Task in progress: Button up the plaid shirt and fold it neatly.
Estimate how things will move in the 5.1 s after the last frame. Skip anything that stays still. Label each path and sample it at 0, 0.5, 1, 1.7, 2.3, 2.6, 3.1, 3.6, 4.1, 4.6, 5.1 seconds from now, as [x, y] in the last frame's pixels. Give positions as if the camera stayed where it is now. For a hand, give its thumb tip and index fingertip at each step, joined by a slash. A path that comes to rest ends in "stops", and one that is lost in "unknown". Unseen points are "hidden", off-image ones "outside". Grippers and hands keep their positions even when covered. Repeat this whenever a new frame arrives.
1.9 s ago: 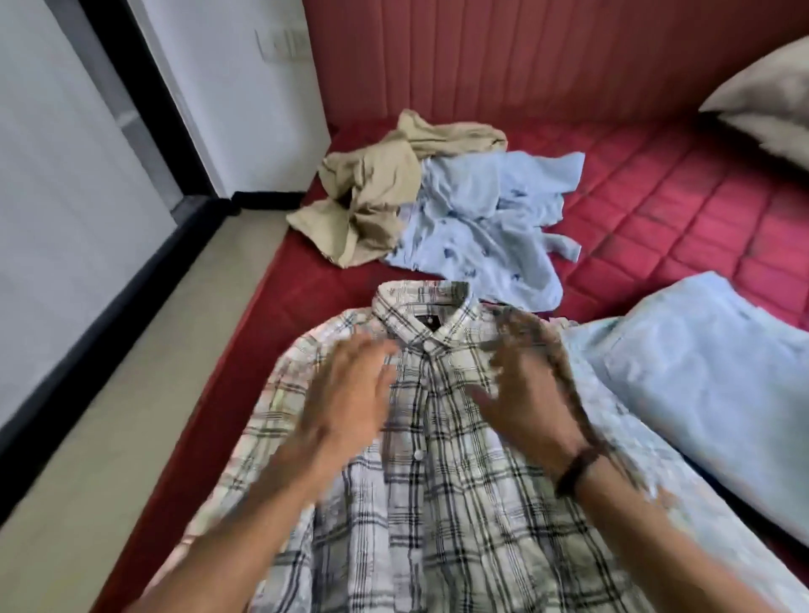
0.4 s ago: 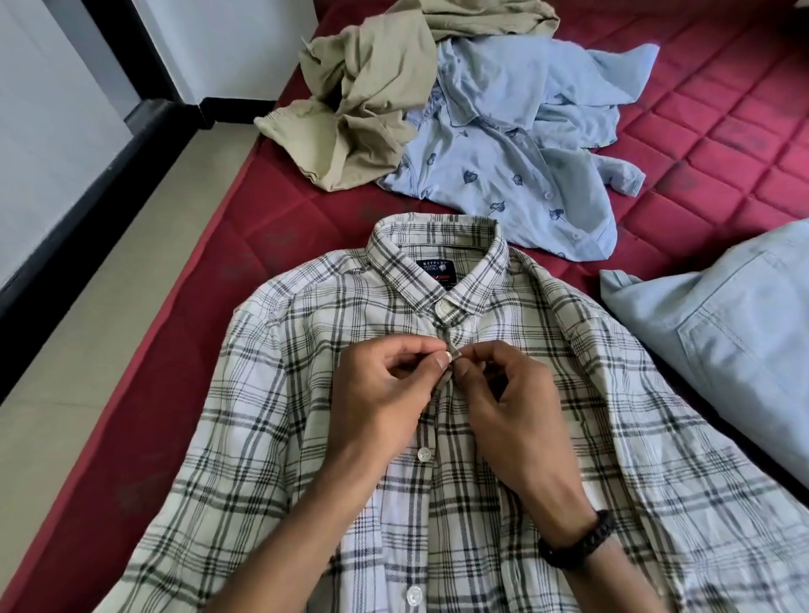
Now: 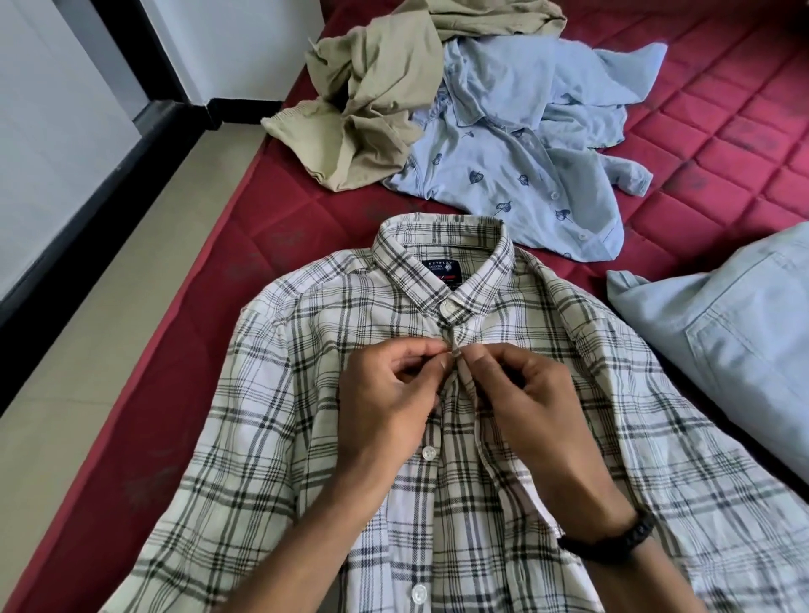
white and black plaid shirt: [445, 468] [444, 483] [452, 488] [461, 573] [462, 515] [463, 532] [470, 541] [468, 553] [465, 551] [468, 556] [462, 597]
left hand: [446, 358]/[443, 344] [450, 359]/[442, 352] [449, 357]/[447, 338] [445, 412]/[440, 401] [453, 450]/[451, 434] [471, 461]/[464, 440] [468, 459]/[462, 438] [457, 452]/[455, 443] [457, 449]/[450, 442] [452, 446]/[432, 443] [463, 458]/[435, 440]
right hand: [473, 349]/[457, 361] [445, 376]/[455, 373] [470, 352]/[463, 362] [465, 445]/[479, 404] [489, 445]/[488, 456] [497, 447]/[484, 458] [484, 457]/[476, 456] [485, 471]/[479, 463] [477, 474]/[469, 466] [485, 454]/[477, 460] [463, 527]/[469, 462]

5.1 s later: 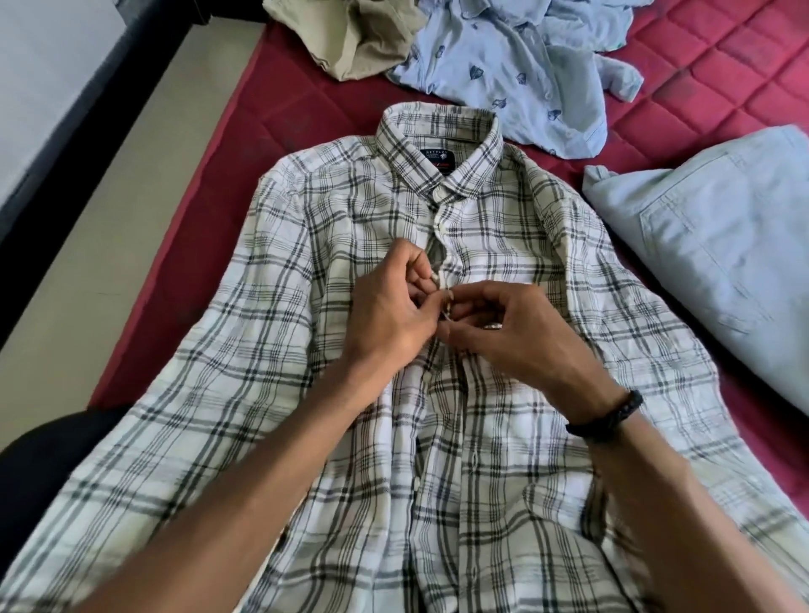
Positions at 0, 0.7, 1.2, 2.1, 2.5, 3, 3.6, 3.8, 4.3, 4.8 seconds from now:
white and black plaid shirt: [440, 379] [448, 411] [453, 425] [453, 427] [454, 426] [446, 430] [446, 424] [448, 422] [432, 391] [436, 413]
left hand: [446, 293]/[426, 277] [421, 387]/[427, 363] [451, 384]/[447, 367] [455, 391]/[454, 374] [455, 394]/[443, 375] [443, 382]/[436, 372] [435, 373]/[421, 363] [442, 362]/[433, 348] [427, 315]/[424, 299] [433, 409]/[426, 383]
right hand: [444, 330]/[451, 296] [462, 376]/[494, 358] [496, 374]/[494, 378] [464, 388]/[465, 390] [472, 388]/[461, 398] [447, 404]/[460, 404] [450, 392]/[461, 390] [467, 369]/[463, 368] [421, 449]/[442, 418] [436, 432]/[447, 417]

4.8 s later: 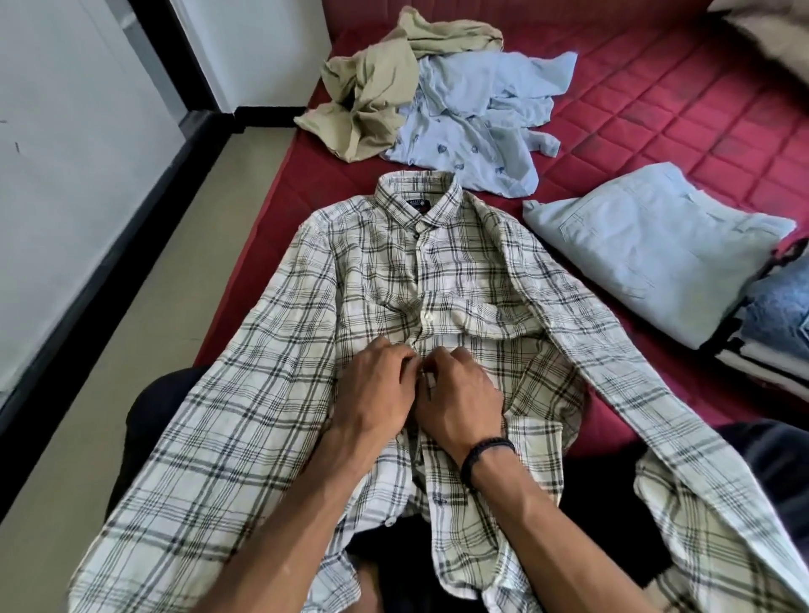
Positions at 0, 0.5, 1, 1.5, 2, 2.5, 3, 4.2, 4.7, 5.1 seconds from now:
left hand: [418, 355]/[413, 342] [391, 369]/[401, 359] [398, 365]/[397, 351] [421, 373]/[419, 365] [420, 391]/[417, 382] [424, 381]/[421, 369] [421, 380]/[419, 369] [419, 379]/[412, 376] [411, 374]/[401, 351] [406, 362]/[396, 327]
right hand: [422, 372]/[430, 365] [431, 375]/[429, 361] [428, 373]/[434, 364] [429, 374]/[432, 364] [435, 377]/[437, 376] [437, 379]/[442, 377] [428, 385]/[434, 384] [414, 389]/[425, 389] [424, 376]/[423, 379] [423, 363]/[420, 356]

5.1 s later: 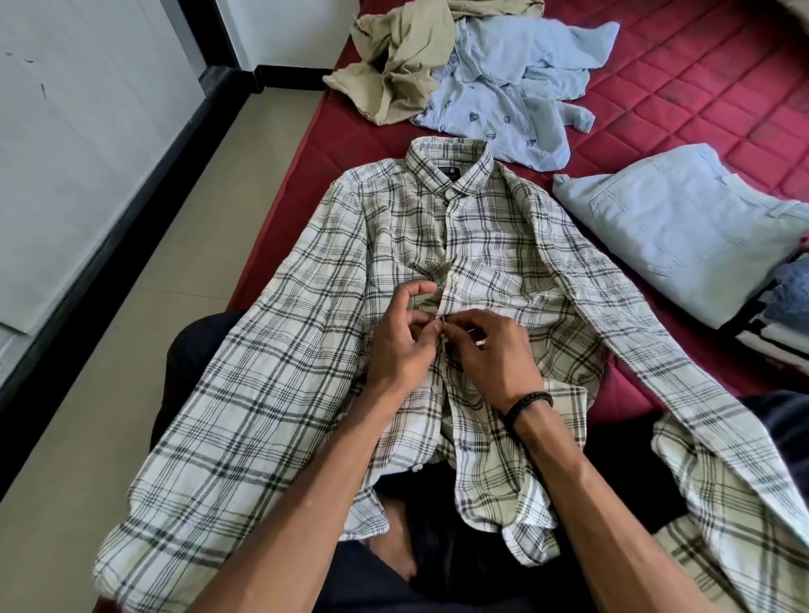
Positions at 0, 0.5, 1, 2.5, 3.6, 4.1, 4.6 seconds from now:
white and black plaid shirt: [442, 324] [451, 286] [455, 304] [449, 335] [443, 359] [440, 341] [446, 336]
left hand: [436, 322]/[428, 286] [452, 228]/[444, 203] [493, 454]/[509, 374] [381, 523]/[321, 486] [458, 483]/[454, 469] [401, 385]/[399, 377] [418, 368]/[421, 365]
right hand: [453, 323]/[449, 317] [467, 237]/[462, 239] [483, 434]/[500, 416] [465, 501]/[472, 438] [482, 537]/[496, 509] [442, 388]/[463, 378] [467, 363]/[466, 372]

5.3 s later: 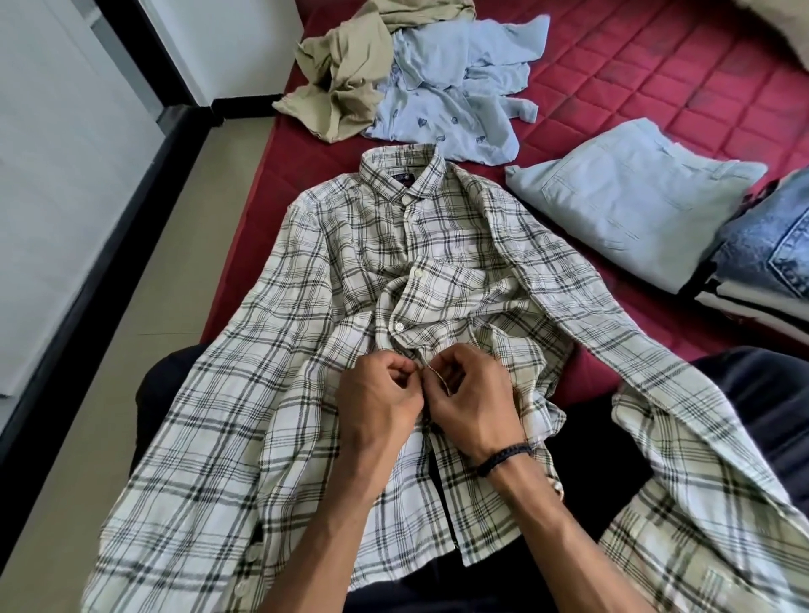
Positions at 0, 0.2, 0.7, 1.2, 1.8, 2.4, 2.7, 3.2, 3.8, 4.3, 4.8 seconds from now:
white and black plaid shirt: [411, 339] [410, 341] [409, 340] [409, 340] [405, 342] [407, 350] [409, 344] [409, 338] [409, 318] [404, 328] [408, 329]
left hand: [423, 371]/[418, 368] [424, 372]/[421, 366] [426, 366]/[421, 361] [417, 367]/[415, 363] [405, 371]/[401, 360] [418, 366]/[410, 366] [417, 364]/[407, 354] [419, 350]/[410, 335] [404, 323]/[399, 315] [407, 392]/[413, 391] [389, 407]/[396, 388]
right hand: [427, 371]/[433, 372] [430, 364]/[431, 364] [432, 356]/[434, 361] [426, 371]/[423, 369] [416, 374]/[418, 374] [416, 380]/[428, 383] [428, 372]/[426, 376] [430, 347]/[428, 359] [409, 397]/[432, 370] [432, 412]/[436, 407] [422, 410]/[429, 400]

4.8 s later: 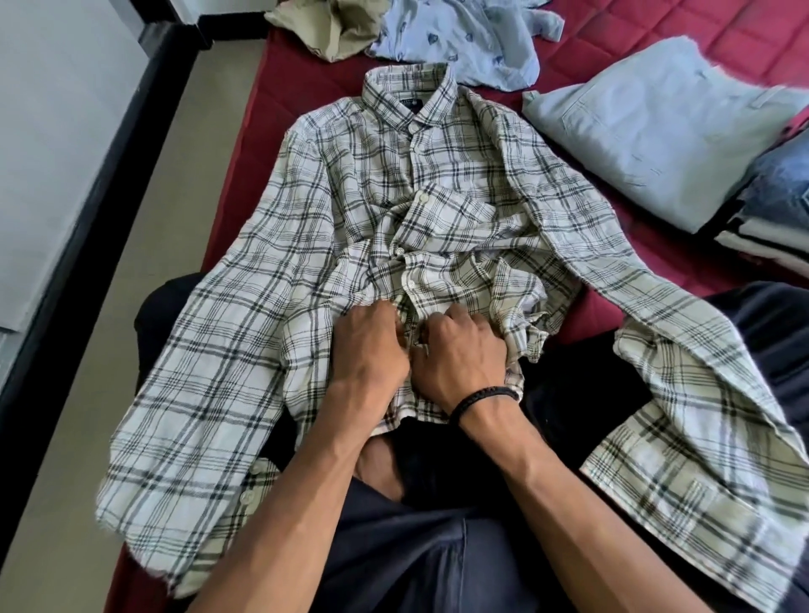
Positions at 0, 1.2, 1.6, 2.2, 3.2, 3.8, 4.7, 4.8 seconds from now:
left hand: [390, 342]/[397, 324] [431, 332]/[429, 321] [430, 329]/[425, 317] [428, 329]/[433, 319] [432, 333]/[436, 305] [431, 333]/[435, 306] [423, 333]/[422, 314] [421, 334]/[422, 315]
right hand: [423, 345]/[431, 336] [445, 315]/[446, 338] [440, 334]/[444, 328] [443, 321]/[456, 329] [441, 330]/[440, 333] [436, 341]/[440, 332] [433, 338]/[431, 328] [432, 336]/[431, 329]

